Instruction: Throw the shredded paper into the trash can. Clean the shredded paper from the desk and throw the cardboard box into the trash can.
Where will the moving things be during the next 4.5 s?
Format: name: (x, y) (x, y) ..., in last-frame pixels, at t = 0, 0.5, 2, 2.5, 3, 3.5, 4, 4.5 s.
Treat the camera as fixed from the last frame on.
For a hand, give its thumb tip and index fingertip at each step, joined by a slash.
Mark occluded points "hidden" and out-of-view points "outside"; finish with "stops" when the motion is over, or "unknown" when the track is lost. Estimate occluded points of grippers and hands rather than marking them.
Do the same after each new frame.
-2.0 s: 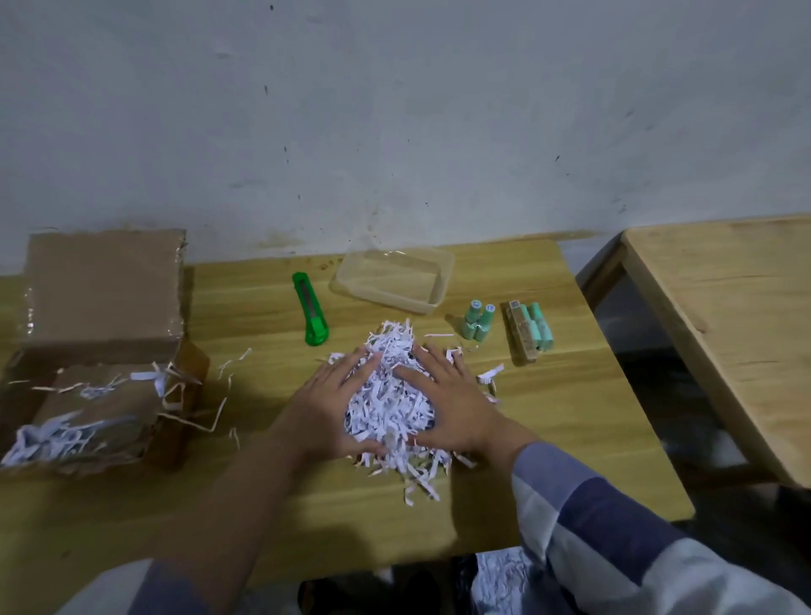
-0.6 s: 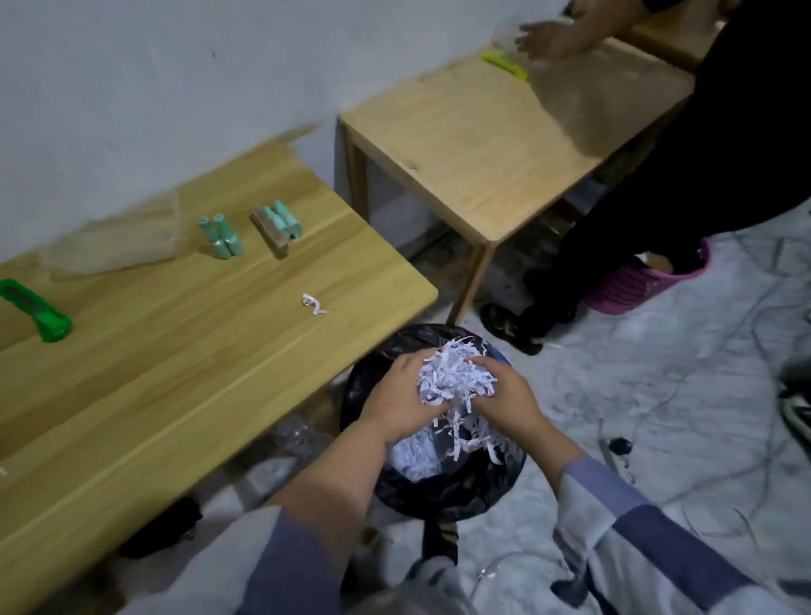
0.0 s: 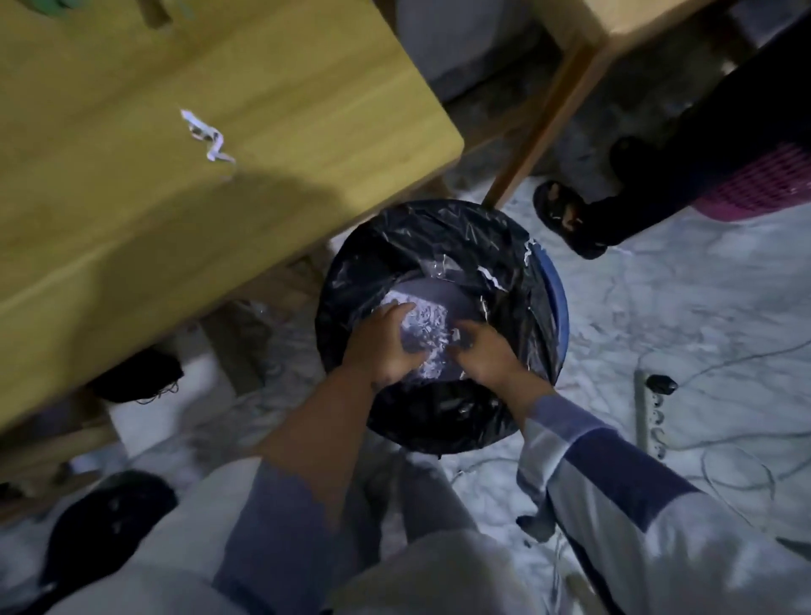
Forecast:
pile of shredded white paper: (427, 332) (407, 340) stops
small bunch of white paper strips: hidden hidden outside outside outside outside (196, 87) (213, 79)
left hand: (426, 352)/(410, 302) (402, 362)/(392, 303) outside outside outside outside (231, 154)/(212, 82) (151, 77)/(168, 22)
right hand: (446, 352)/(449, 329) (445, 359)/(448, 323) outside outside outside (90, 241)/(68, 223) (251, 154)/(260, 115) (283, 133)/(252, 70)

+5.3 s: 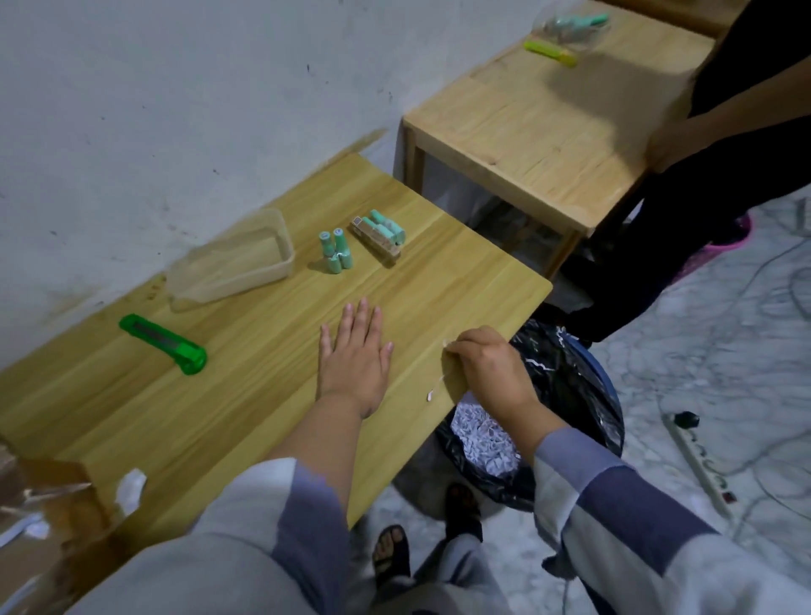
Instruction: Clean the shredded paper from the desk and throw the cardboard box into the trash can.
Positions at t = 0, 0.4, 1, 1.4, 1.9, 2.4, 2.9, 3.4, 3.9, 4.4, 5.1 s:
open cardboard box: (44, 533) (44, 533) (44, 533) (44, 533) (44, 533) (9, 500) (41, 479) (125, 410) (433, 355) (587, 384) (490, 417)
small bunch of white paper strips: (446, 355) (545, 367) hidden hidden hidden hidden hidden hidden hidden hidden hidden
left hand: (384, 338)/(373, 303) (384, 335)/(372, 300) (349, 328)/(344, 304) (203, 430)/(198, 403) outside outside outside outside (474, 551)/(340, 439) (690, 519)/(573, 403) (525, 426)/(494, 410)
right hand: (467, 379)/(455, 361) (554, 355)/(540, 345) (475, 327)/(463, 323) (318, 372)/(297, 373) (132, 512)/(112, 511) (128, 478)/(119, 481) (16, 481)/(48, 462) (125, 416)/(147, 406) (542, 375)/(533, 375) (710, 398)/(701, 388) (559, 402)/(551, 396)

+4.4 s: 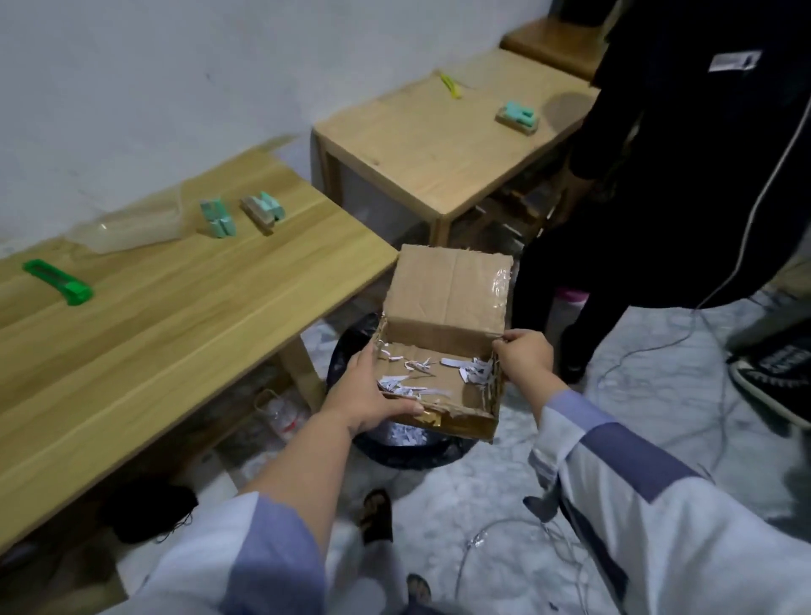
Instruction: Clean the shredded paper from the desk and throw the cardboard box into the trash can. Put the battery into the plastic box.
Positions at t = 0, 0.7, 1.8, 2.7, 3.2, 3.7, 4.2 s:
open cardboard box: (444, 349) (394, 398) (392, 405) stops
left hand: (431, 409)/(384, 338) (398, 390)/(380, 379) (203, 380)/(186, 367) (31, 483)/outside (88, 410)/(42, 369) (275, 350)/(261, 301) (274, 350)/(261, 300)
right hand: (496, 338)/(497, 334) (436, 372)/(430, 368) (266, 339)/(259, 333) outside (135, 348)/(133, 350) (388, 328)/(380, 322) (396, 333)/(389, 322)

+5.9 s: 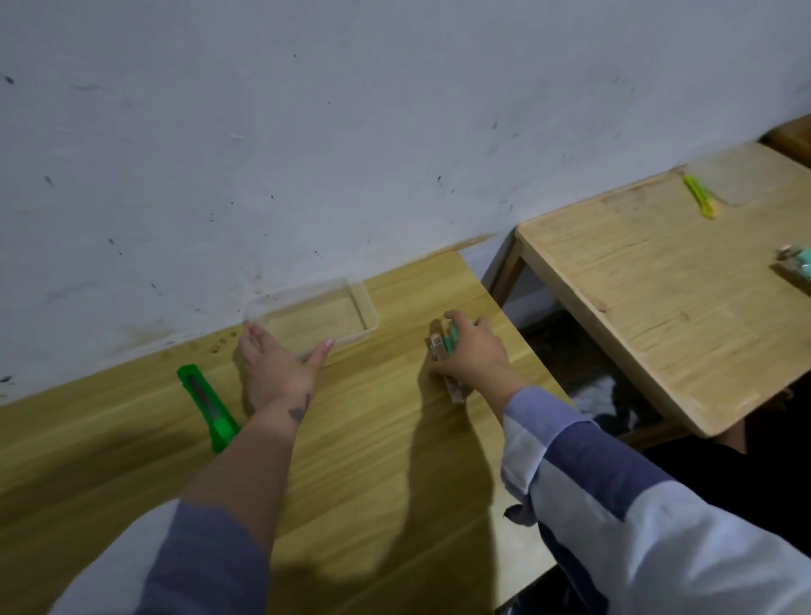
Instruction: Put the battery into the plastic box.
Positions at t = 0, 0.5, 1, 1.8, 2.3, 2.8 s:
bunch of green battery packs: (447, 353) (377, 291) (299, 332) (302, 328) (306, 321) (296, 326)
left hand: (326, 334)/(248, 319) (310, 346)/(249, 315) (305, 350)/(248, 316) (307, 350)/(248, 316) (310, 351)/(250, 318) (313, 349)/(252, 313)
right hand: (431, 365)/(446, 315) (361, 314)/(381, 253) (306, 350)/(287, 320) (308, 310)/(298, 298) (309, 340)/(317, 289) (304, 342)/(301, 296)

